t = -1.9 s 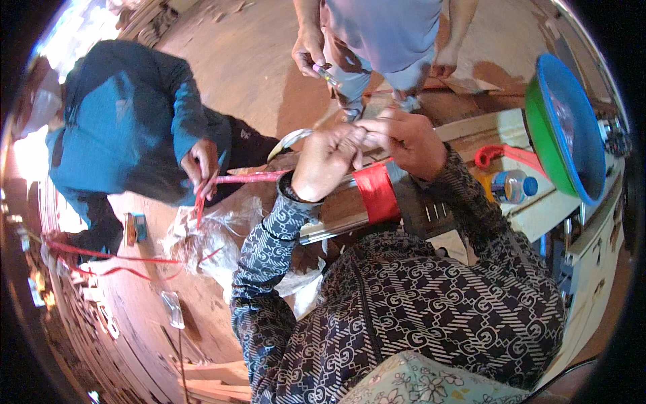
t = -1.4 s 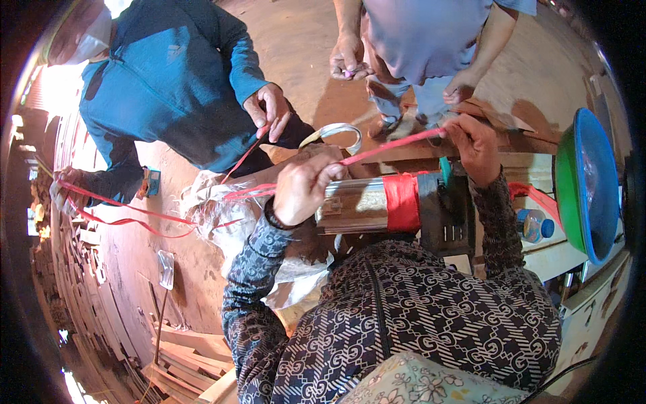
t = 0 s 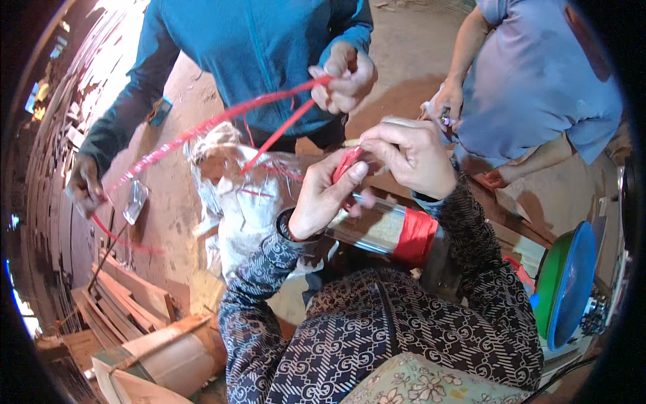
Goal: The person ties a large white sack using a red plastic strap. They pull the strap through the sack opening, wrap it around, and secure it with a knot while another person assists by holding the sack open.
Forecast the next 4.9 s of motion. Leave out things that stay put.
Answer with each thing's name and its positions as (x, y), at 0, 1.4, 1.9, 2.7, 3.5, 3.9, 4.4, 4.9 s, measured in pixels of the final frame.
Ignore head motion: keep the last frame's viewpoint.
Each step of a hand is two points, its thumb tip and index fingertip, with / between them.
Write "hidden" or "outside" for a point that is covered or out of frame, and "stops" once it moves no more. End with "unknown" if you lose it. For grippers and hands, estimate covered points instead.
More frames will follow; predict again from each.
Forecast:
red plastic strap: (346, 164) (289, 227) (301, 191) (303, 212) (305, 218) (315, 212) (349, 238) (311, 208)
left hand: (368, 168)/(372, 150) (282, 222)/(293, 231) (296, 145)/(312, 153) (337, 225)/(341, 238) (340, 230)/(344, 240) (349, 227)/(353, 221) (344, 246)/(350, 246) (358, 244)/(357, 235)
right hand: (369, 146)/(367, 144) (291, 219)/(266, 192) (310, 151)/(297, 134) (367, 223)/(364, 219) (367, 224)/(366, 221) (358, 224)/(359, 223) (426, 175)/(424, 174) (378, 163)/(374, 160)

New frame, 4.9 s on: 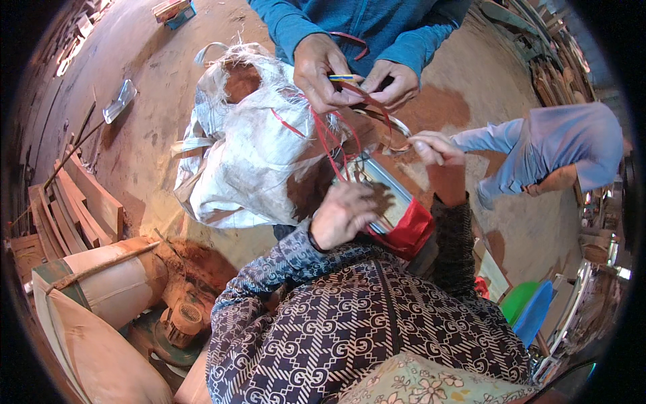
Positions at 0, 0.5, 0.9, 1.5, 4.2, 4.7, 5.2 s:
red plastic strap: (333, 162) (348, 140) (367, 157) (377, 186) hidden (451, 116) (370, 167)
large white woven sack: (257, 146) (280, 143) (296, 139) (316, 142) (265, 169) (355, 124) (355, 124)
left hand: (367, 216)/(369, 205) (296, 96)/(295, 88) (299, 145)/(299, 145) (327, 197)/(321, 188) (263, 222)/(248, 201) (362, 236)/(361, 220) (295, 187)/(288, 214)
right hand: (421, 144)/(417, 140) (384, 167)/(383, 160) (429, 150)/(424, 135) (457, 184)/(449, 186) unknown

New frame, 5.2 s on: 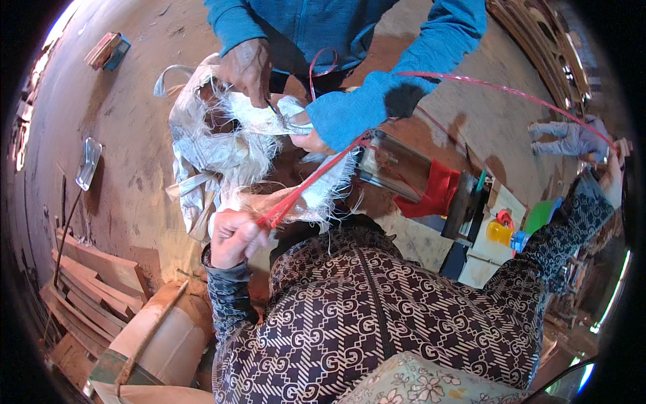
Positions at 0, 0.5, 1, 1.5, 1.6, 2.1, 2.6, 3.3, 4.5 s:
red plastic strap: (323, 170) (362, 369) (295, 222) (295, 232) (298, 235) (303, 243) (303, 242) (311, 230) (317, 240)
large white woven sack: (252, 151) (252, 151) (252, 151) (252, 151) (252, 151) (252, 151) (241, 148) (234, 154) (247, 155)
left hand: (255, 227)/(263, 247) (153, 328)/(168, 335) (232, 238)/(232, 239) (237, 197)/(242, 196) (252, 185)/(256, 185) (261, 127)/(276, 127) (280, 88)/(290, 84) (296, 127)/(295, 119) (306, 143)/(311, 138)

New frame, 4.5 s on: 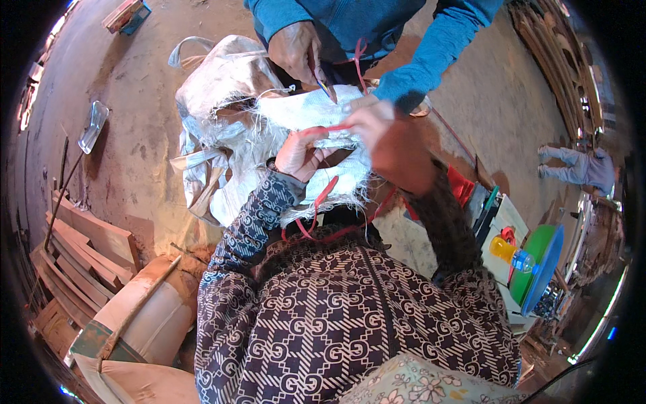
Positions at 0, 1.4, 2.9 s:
red plastic strap: (321, 227) (324, 206) (325, 219)
large white woven sack: (262, 136) (260, 129) (236, 138)
left hand: (318, 131)/(324, 128) (322, 123)/(326, 118) (290, 142)/(293, 135)
right hand: (363, 132)/(361, 127) (337, 161)/(328, 155) (317, 163)/(309, 146)

